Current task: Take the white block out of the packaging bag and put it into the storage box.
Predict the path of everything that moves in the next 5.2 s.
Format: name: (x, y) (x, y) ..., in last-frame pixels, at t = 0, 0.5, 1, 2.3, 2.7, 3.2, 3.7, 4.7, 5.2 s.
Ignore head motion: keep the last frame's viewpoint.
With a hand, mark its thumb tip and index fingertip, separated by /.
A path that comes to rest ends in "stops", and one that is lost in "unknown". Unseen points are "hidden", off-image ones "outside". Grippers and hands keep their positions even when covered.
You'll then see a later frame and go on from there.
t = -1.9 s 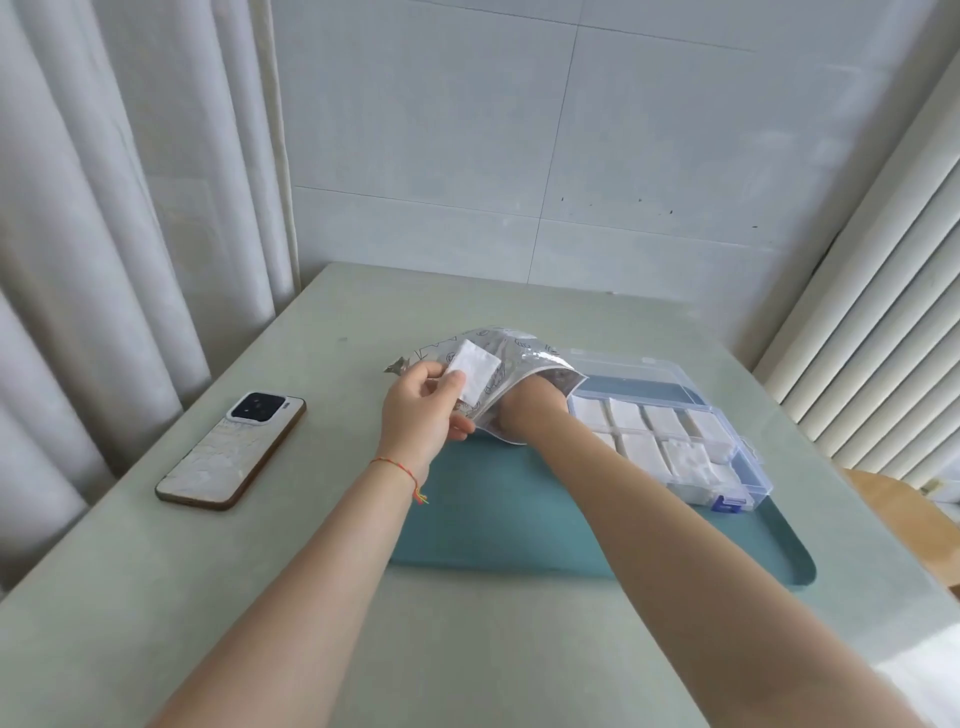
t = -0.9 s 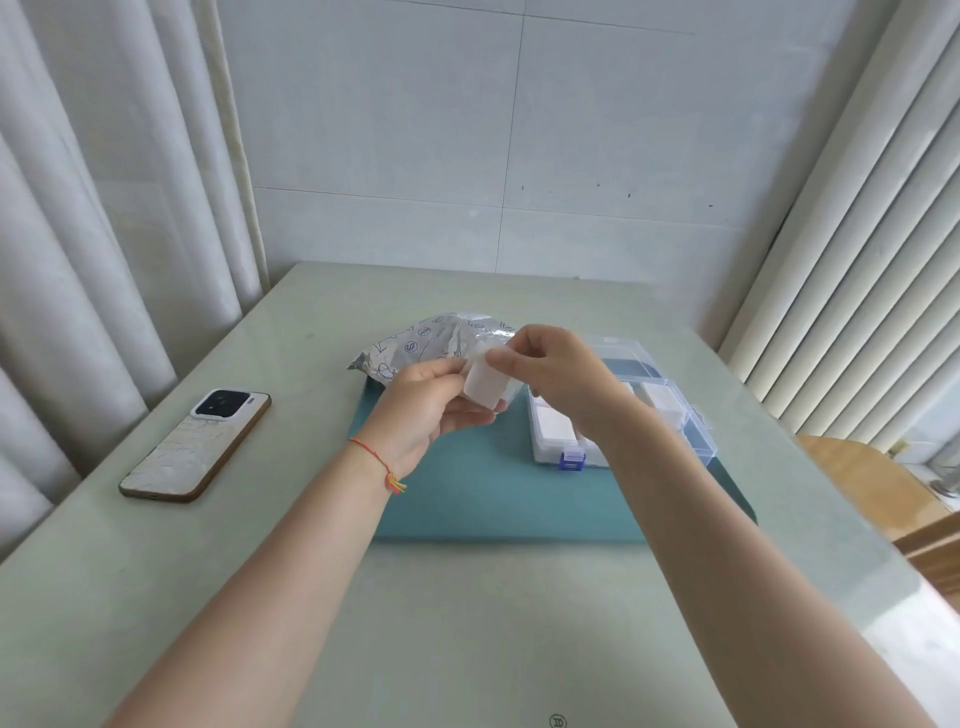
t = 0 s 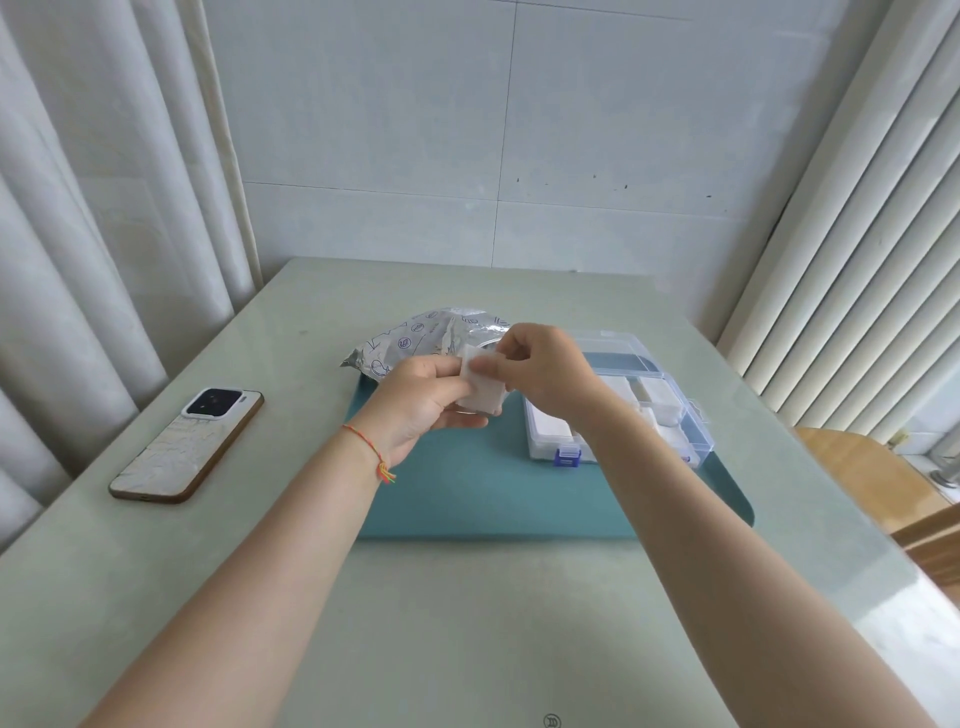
silver foil packaging bag: (423, 339) (444, 348) stops
stack of white square pads: (483, 384) (393, 363) (388, 356) (519, 419) (509, 397) (500, 404) (507, 381) (502, 373) (508, 399)
left hand: (471, 391)/(495, 381) (391, 375)/(399, 368) (386, 369)/(396, 358) (522, 391)/(524, 413) (490, 378)/(509, 386) (500, 391)/(525, 389) (480, 372)/(501, 374) (480, 367)/(495, 370) (497, 393)/(517, 387)
right hand: (471, 359)/(498, 367) (455, 382)/(455, 375) (459, 372)/(455, 371) (554, 396)/(545, 406) (557, 385)/(529, 375) (506, 405)/(500, 393) (529, 361)/(539, 368) (542, 355)/(539, 348) (504, 365)/(499, 337)

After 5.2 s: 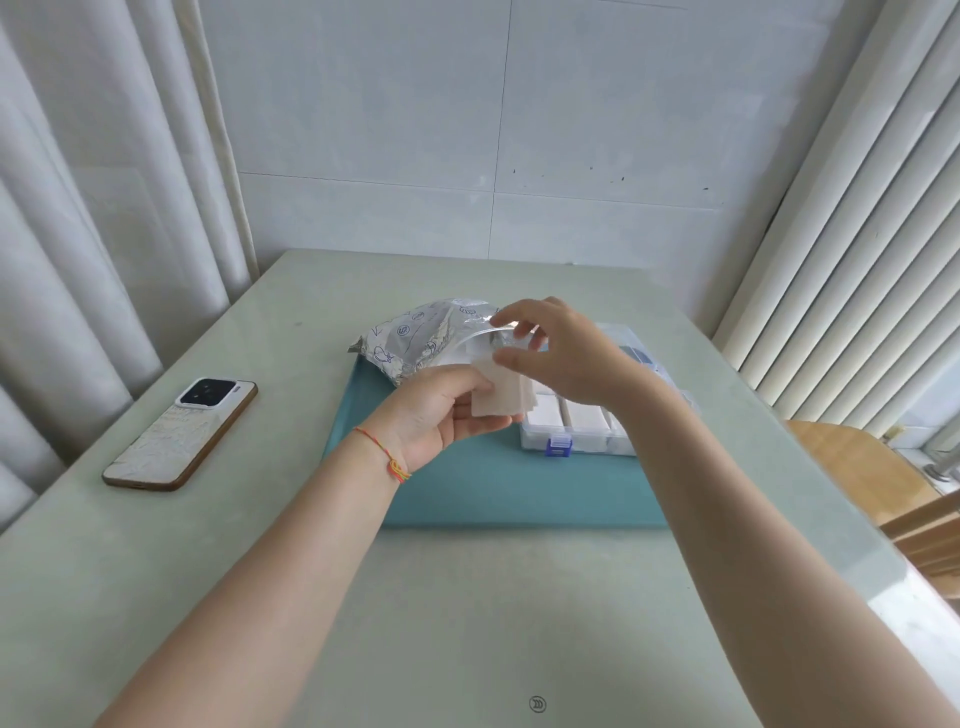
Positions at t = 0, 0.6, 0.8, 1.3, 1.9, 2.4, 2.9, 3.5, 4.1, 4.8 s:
stack of white square pads: (499, 389) (486, 399) (489, 394) (516, 382) (507, 379) (498, 362) (495, 356) (570, 369) (667, 415) (665, 425)
left hand: (488, 383)/(509, 377) (522, 373)/(535, 361) (526, 368)/(537, 345) (556, 360)/(563, 344) (546, 357)/(553, 341) (520, 331)/(541, 333) (500, 297)/(539, 325) (598, 297)/(635, 344) (633, 393)/(644, 406) (652, 402)/(639, 425)
right hand: (495, 355)/(491, 327) (469, 431)/(467, 333) (476, 415)/(477, 310) (506, 400)/(501, 295) (486, 401)/(486, 301) (474, 388)/(479, 306) (482, 368)/(489, 309) (576, 348)/(572, 349) (675, 397)/(674, 398) (676, 394)/(689, 408)

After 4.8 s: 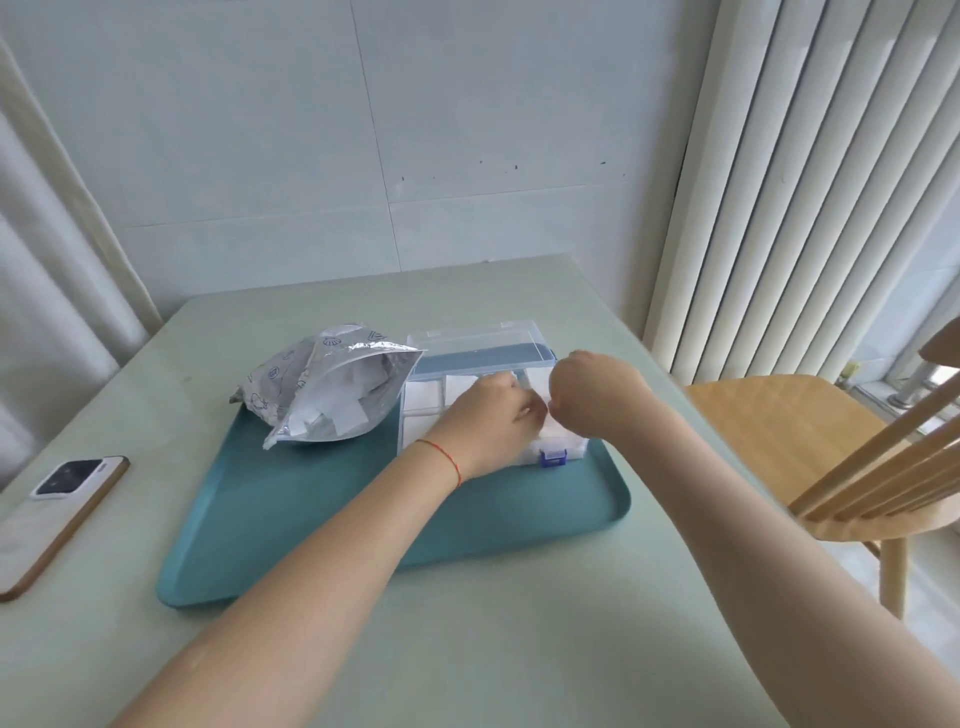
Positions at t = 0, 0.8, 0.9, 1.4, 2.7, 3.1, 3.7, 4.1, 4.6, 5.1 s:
silver foil packaging bag: (326, 384) (343, 370) (348, 370) (345, 370) (317, 389) (317, 389) (317, 389) (346, 370) (343, 358) (332, 354)
white square pad: hidden hidden hidden (348, 413) (559, 422) (559, 429) hidden hidden hidden hidden
left hand: (533, 406)/(526, 431) (272, 405)/(279, 394) (275, 404)/(282, 394) (284, 391)/(279, 386) (548, 405)/(550, 407) (572, 415)/(555, 400) (450, 353)/(446, 359) (276, 408)/(273, 397) (262, 382)/(264, 382) (267, 374)/(268, 372)
right hand: (563, 391)/(573, 405) (340, 396)/(347, 382) (345, 395)/(357, 374) (366, 398)/(364, 399) (563, 395)/(561, 383) (572, 410)/(563, 413) (483, 341)/(494, 356) (334, 413)/(341, 413) (316, 387)/(323, 392) (338, 398)/(357, 348)

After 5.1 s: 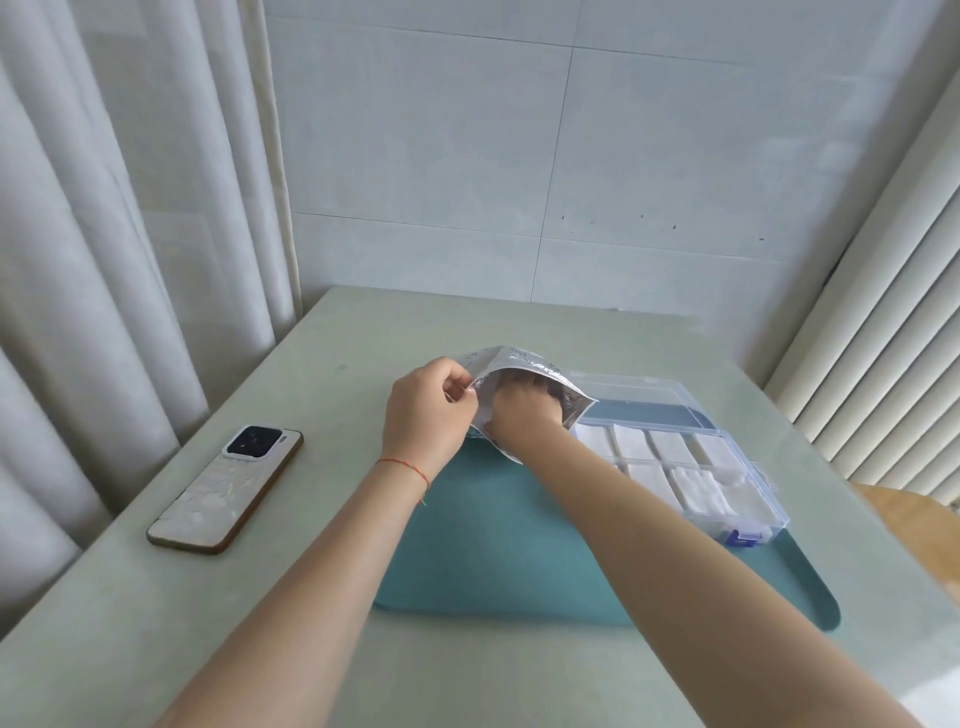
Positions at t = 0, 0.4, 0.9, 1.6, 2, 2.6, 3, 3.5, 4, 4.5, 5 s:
silver foil packaging bag: (507, 378) (503, 388) (502, 386) (496, 398) (477, 394) stops
stack of white square pads: hidden hidden hidden (540, 420) (575, 433) (547, 471) (552, 475) (544, 472) (512, 480) (530, 463) (541, 467)
left hand: (466, 389)/(471, 388) (466, 388)/(471, 390) (461, 392)/(465, 392) (477, 421)/(471, 397) (552, 418)/(552, 468) (541, 463)/(560, 461) (553, 468)/(565, 470) (526, 436)/(550, 452) (491, 482)/(510, 475) (509, 459)/(522, 458) (542, 464)/(548, 449)
right hand: (496, 421)/(518, 375) (476, 423)/(497, 423) (497, 418)/(502, 425) (565, 428)/(569, 444) (601, 439)/(612, 460) (567, 486)/(591, 488) (566, 497)/(588, 481) (569, 464)/(578, 453) (530, 449)/(520, 409) (584, 435)/(587, 420) (531, 521)/(539, 419)

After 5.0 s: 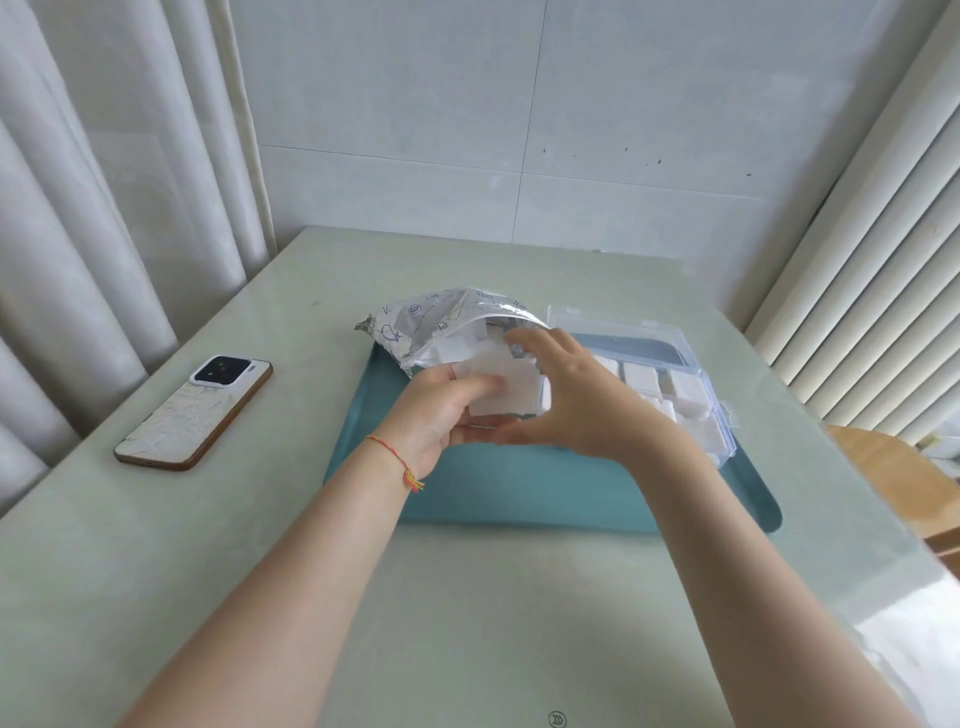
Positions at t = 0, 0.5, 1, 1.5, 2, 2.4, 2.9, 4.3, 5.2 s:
stack of white square pads: (502, 386) (490, 408) (488, 406) (490, 402) (485, 403) (481, 417) (487, 394) (462, 388) (432, 409)
left hand: (503, 383)/(512, 370) (508, 389)/(532, 371) (505, 351)/(538, 357) (499, 335)/(539, 363) (488, 333)/(533, 365) (499, 344)/(530, 375) (476, 387)/(479, 389) (444, 369)/(473, 378) (422, 405)/(438, 404)
right hand: (490, 434)/(501, 339) (478, 438)/(479, 374) (477, 439)/(478, 374) (482, 424)/(481, 371) (469, 432)/(472, 376) (478, 429)/(474, 399) (510, 370)/(512, 380) (471, 372)/(487, 385) (480, 362)/(484, 385)

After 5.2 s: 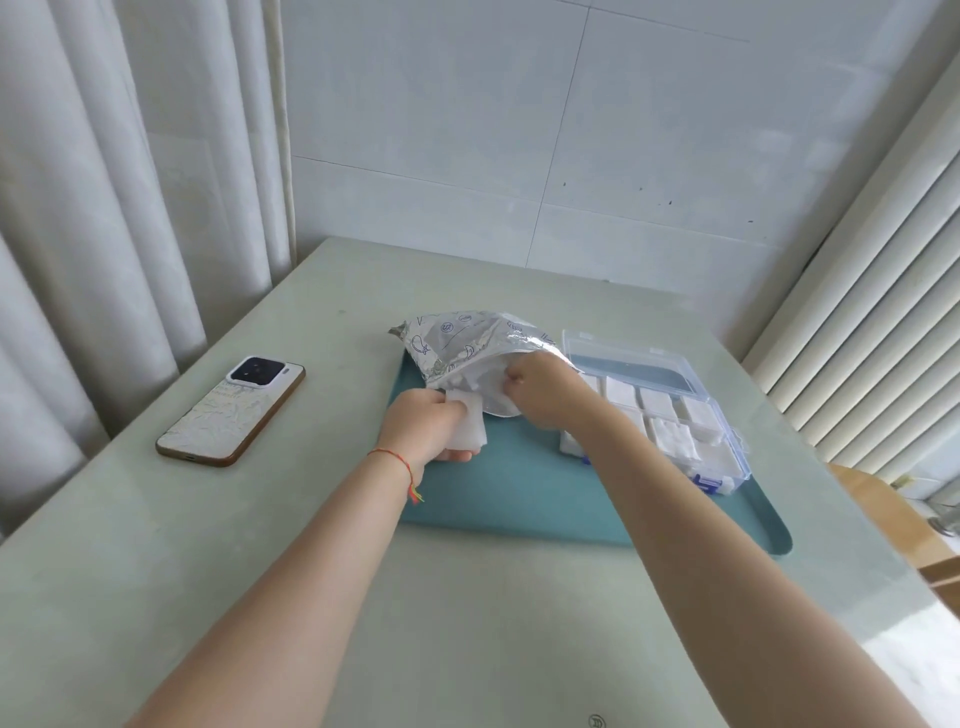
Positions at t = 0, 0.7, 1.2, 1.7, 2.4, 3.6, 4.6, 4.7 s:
silver foil packaging bag: (478, 351) (478, 351) (478, 351) (478, 351) (478, 351) (482, 323) (495, 344) (495, 344)
stack of white square pads: (465, 420) (471, 413) (471, 415) (471, 415) (481, 421) (480, 377) (530, 396) (531, 396)
left hand: (455, 416)/(472, 416) (468, 407)/(481, 405) (475, 406)/(479, 406) (475, 406)/(481, 403) (477, 419)/(491, 411) (472, 375)/(469, 373) (507, 379)/(530, 379) (507, 365)/(533, 375)
right hand: (511, 379)/(514, 400) (539, 392)/(519, 383) (548, 414)/(538, 402) (546, 418)/(530, 416) (531, 384)/(508, 369) (513, 347)/(500, 340) (568, 391)/(566, 394) (565, 395)/(566, 398)

